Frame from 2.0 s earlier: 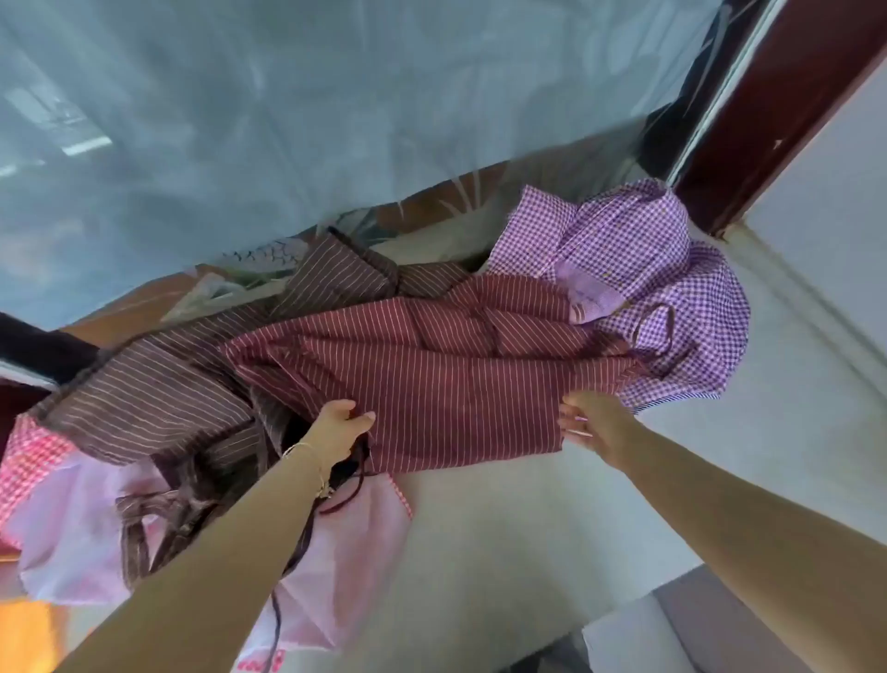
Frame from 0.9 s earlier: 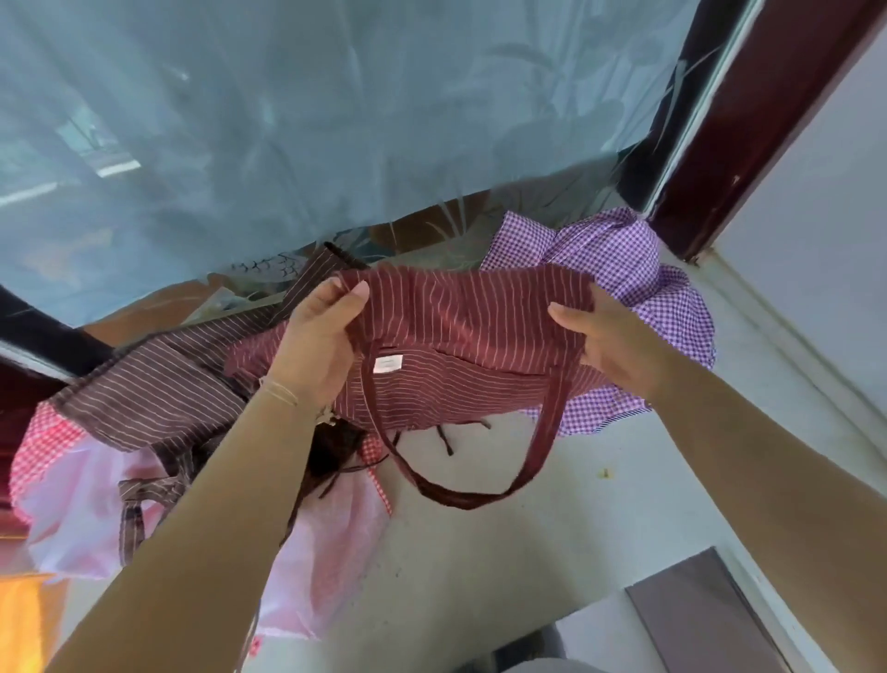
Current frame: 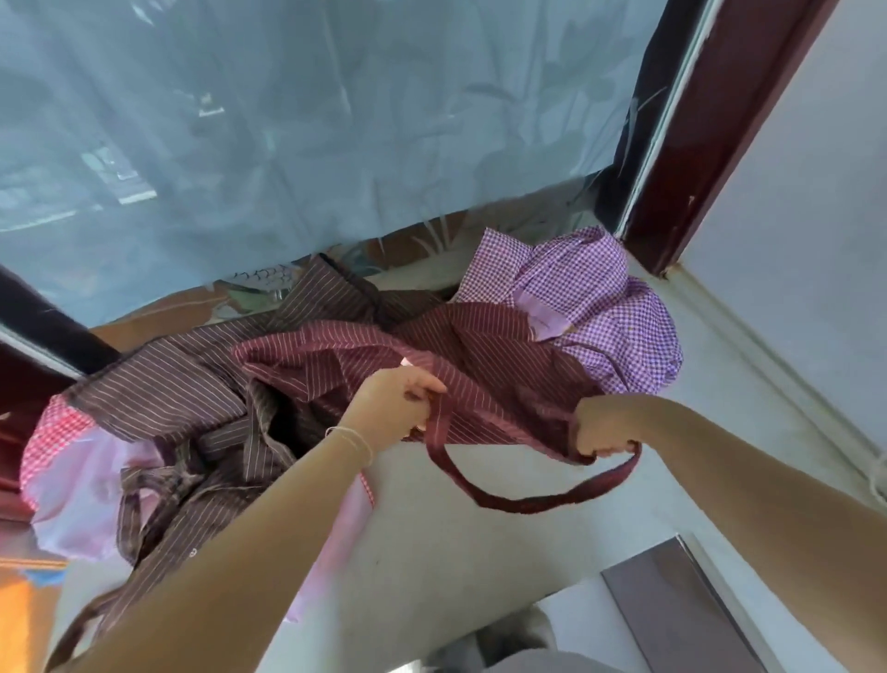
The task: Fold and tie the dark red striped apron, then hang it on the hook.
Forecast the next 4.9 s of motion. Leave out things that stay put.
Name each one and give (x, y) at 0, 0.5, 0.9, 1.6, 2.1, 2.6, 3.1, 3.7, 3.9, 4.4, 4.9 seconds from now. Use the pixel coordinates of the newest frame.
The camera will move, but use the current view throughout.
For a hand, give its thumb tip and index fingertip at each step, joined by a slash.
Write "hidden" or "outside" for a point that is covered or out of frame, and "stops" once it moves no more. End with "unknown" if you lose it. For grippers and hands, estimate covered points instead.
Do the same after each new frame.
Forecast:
dark red striped apron: (457, 375) (450, 393) (449, 398) (469, 397) (489, 399) (483, 404) (478, 366) (483, 439) (476, 442) (467, 437) (446, 439)
left hand: (415, 402)/(444, 392) (501, 501)/(519, 473) (377, 436)/(384, 423) (392, 389)/(415, 385) (437, 414)/(464, 386) (432, 432)/(459, 449) (503, 410)/(505, 412) (498, 386)/(498, 365) (493, 384)/(502, 362) (512, 347)/(512, 364) (378, 253)/(382, 261)
right hand: (587, 441)/(592, 451) (507, 480)/(512, 493) (541, 473)/(519, 472) (564, 477)/(580, 500) (585, 432)/(619, 434) (602, 415)/(598, 423) (510, 403)/(518, 417) (506, 386)/(493, 379) (492, 399)/(488, 368) (506, 369)/(507, 352) (497, 355)/(488, 342)

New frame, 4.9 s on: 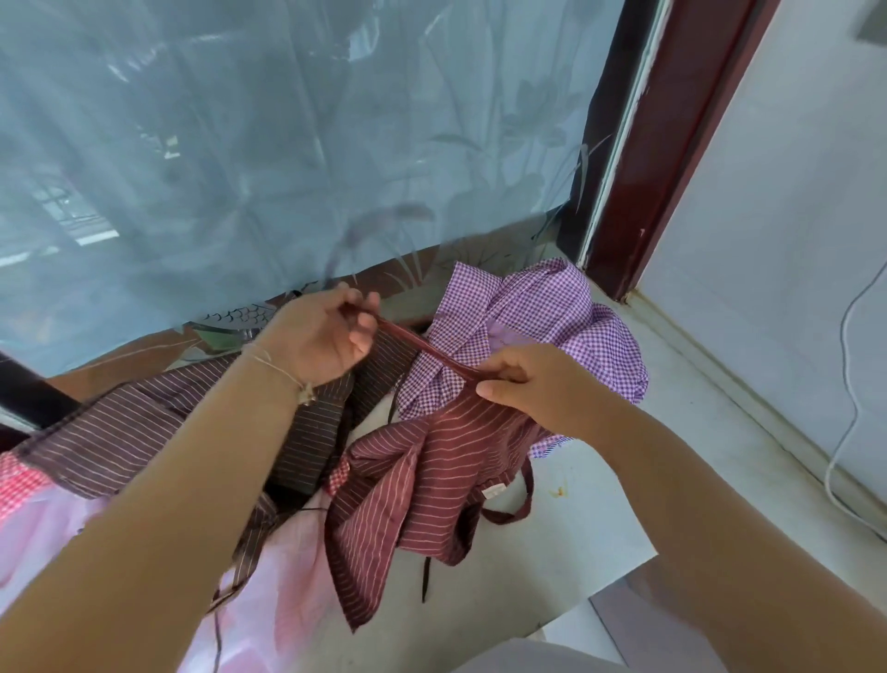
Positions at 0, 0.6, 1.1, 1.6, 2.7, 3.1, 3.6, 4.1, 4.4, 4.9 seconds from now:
dark red striped apron: (430, 472) (448, 445) (435, 422) (445, 372) (379, 360) (392, 397) (408, 367) (379, 318) (415, 350) (364, 466)
left hand: (355, 292)/(359, 301) (479, 364)/(458, 349) (481, 326)/(472, 330) (377, 385)/(371, 383) (202, 333)/(211, 328) (339, 314)/(338, 311) (322, 370)/(302, 381) (149, 350)/(162, 363) (218, 432)/(229, 439) (244, 601)/(244, 610)
right hand: (475, 385)/(465, 374) (462, 324)/(455, 317) (447, 238)/(469, 230) (498, 199)/(507, 209) (559, 246)/(545, 235) (409, 311)/(418, 275) (460, 265)/(457, 276) (570, 213)/(561, 223) (537, 204)/(541, 198) (484, 426)/(502, 414)

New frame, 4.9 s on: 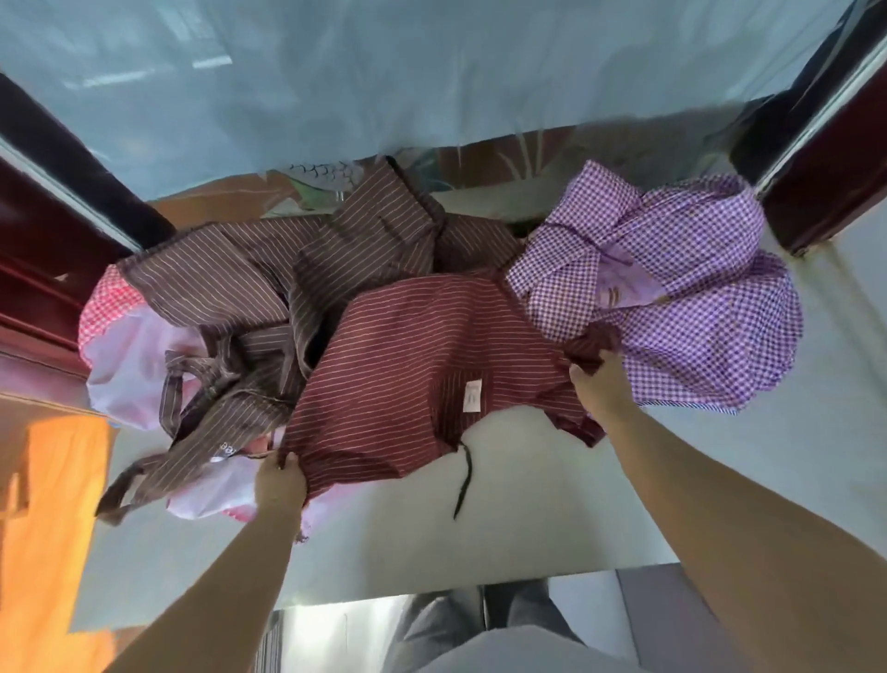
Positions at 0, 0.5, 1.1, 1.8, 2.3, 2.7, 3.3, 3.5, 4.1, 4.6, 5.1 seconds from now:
dark red striped apron: (423, 372) (429, 379) (492, 418) (502, 432) (497, 426) (503, 415) (520, 420) (515, 415) (529, 414) stops
left hand: (292, 459)/(292, 464) (285, 452)/(281, 462) (328, 484)/(324, 487) (344, 490)/(324, 466) (490, 494)/(480, 421) (510, 515)/(485, 422) (518, 512)/(539, 429) (553, 517)/(585, 466) (557, 483)/(616, 444) (576, 487)/(624, 446) (600, 525)/(659, 501)
right hand: (563, 368)/(587, 359) (577, 379)/(575, 377) (694, 417)/(723, 438) (630, 430)/(615, 438) (681, 399)/(717, 379) (701, 394)/(696, 390) (766, 422)/(777, 425) (728, 449)/(762, 433) (750, 413)/(762, 386) (731, 418)/(727, 450) (704, 416)/(690, 409)

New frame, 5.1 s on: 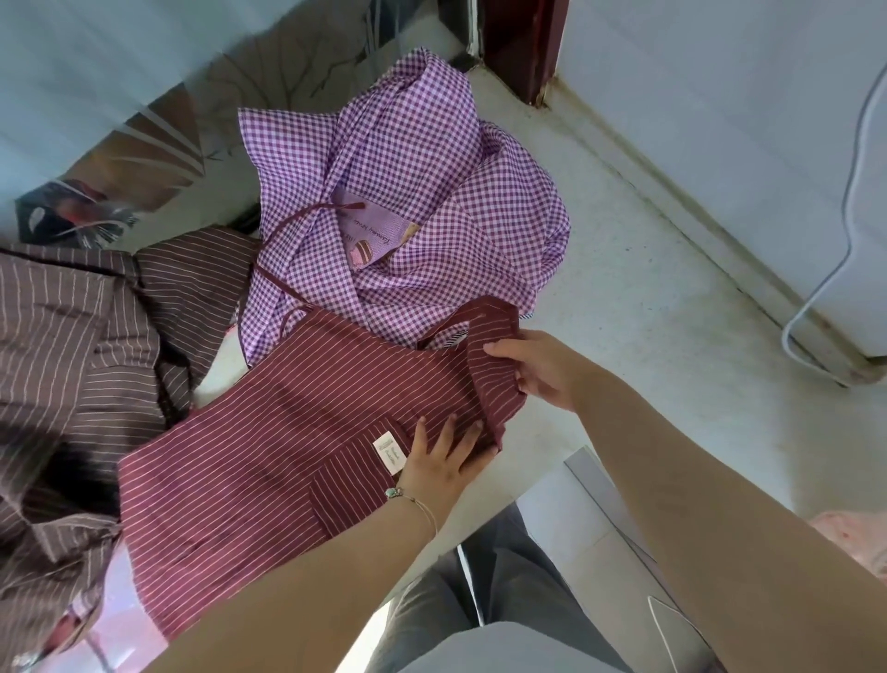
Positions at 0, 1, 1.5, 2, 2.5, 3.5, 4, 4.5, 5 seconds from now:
dark red striped apron: (312, 441) (299, 464) (292, 466) (304, 462) (339, 440) (348, 433) (344, 436) (342, 447) (339, 449)
left hand: (456, 489)/(496, 437) (480, 404)/(462, 377) (463, 455)/(461, 437) (404, 390)/(398, 361) (461, 422)/(461, 385) (484, 412)/(475, 388) (466, 396)/(469, 388) (459, 392)/(449, 387) (479, 464)/(468, 406)
right hand: (478, 347)/(475, 338) (467, 373)/(458, 360) (461, 408)/(464, 420) (451, 376)/(456, 368) (585, 232)/(575, 226) (543, 286)/(547, 264) (563, 200)/(581, 179) (499, 367)/(485, 348) (535, 340)/(520, 319)

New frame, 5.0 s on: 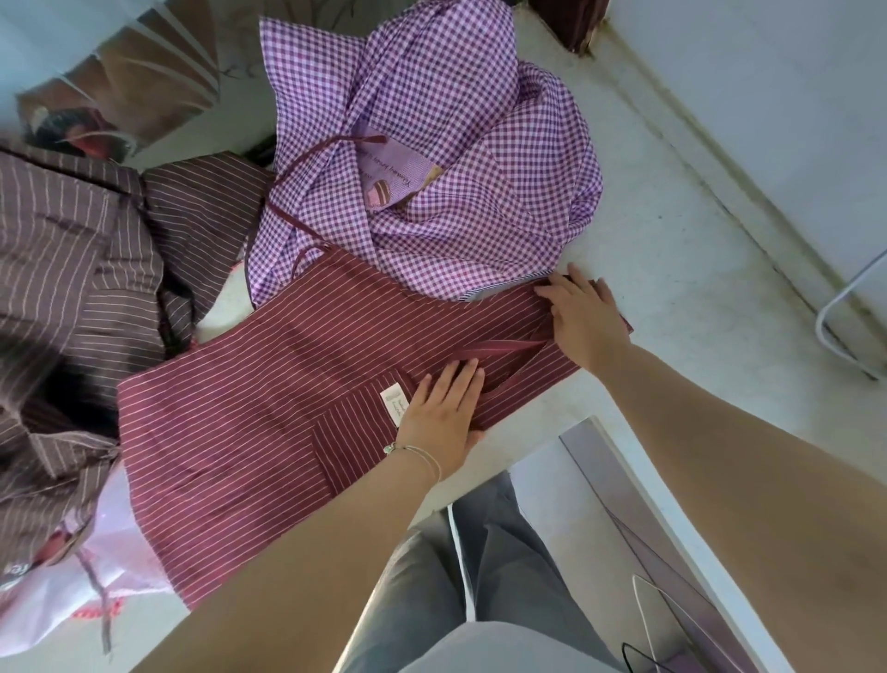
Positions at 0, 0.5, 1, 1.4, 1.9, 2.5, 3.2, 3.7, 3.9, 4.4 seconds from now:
dark red striped apron: (340, 395) (349, 396) (325, 382) (386, 443) (376, 412) (365, 405) (390, 424) (384, 426) (386, 428) (382, 443)
left hand: (482, 424)/(476, 365) (382, 475)/(389, 420) (323, 463)/(343, 431) (339, 474)/(325, 483) (284, 417)/(280, 411) (288, 416)/(273, 400) (253, 462)/(249, 466) (248, 472)/(231, 448) (257, 473)/(250, 444) (237, 514)/(238, 492)
right hand: (552, 303)/(538, 280) (466, 430)/(482, 370) (488, 370)/(479, 359) (504, 368)/(506, 365) (463, 326)/(468, 329) (421, 309)/(447, 293) (365, 384)/(375, 369) (356, 379)/(361, 358) (364, 415)/(350, 367) (384, 414)/(390, 381)

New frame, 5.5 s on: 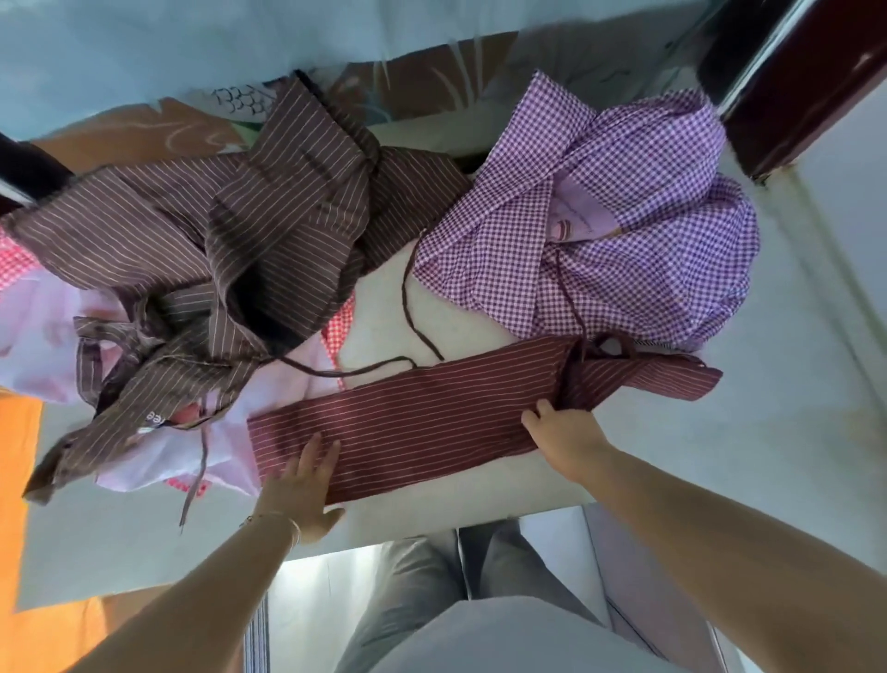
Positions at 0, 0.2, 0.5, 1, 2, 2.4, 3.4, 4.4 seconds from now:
dark red striped apron: (464, 409) (465, 411) (466, 406) (491, 407) (507, 436) stops
left hand: (339, 502)/(339, 436) (436, 441)/(441, 397) (507, 446)/(534, 390) (531, 437)/(545, 385) (524, 444)/(548, 392) (520, 443)/(546, 390) (516, 447)/(558, 398) (546, 453)/(557, 391)
right hand: (549, 435)/(528, 407) (529, 443)/(527, 421) (619, 375)/(637, 367) (706, 405)/(706, 395) (591, 422)/(584, 431) (533, 473)/(536, 484) (571, 475)/(574, 477) (615, 551)/(586, 535)

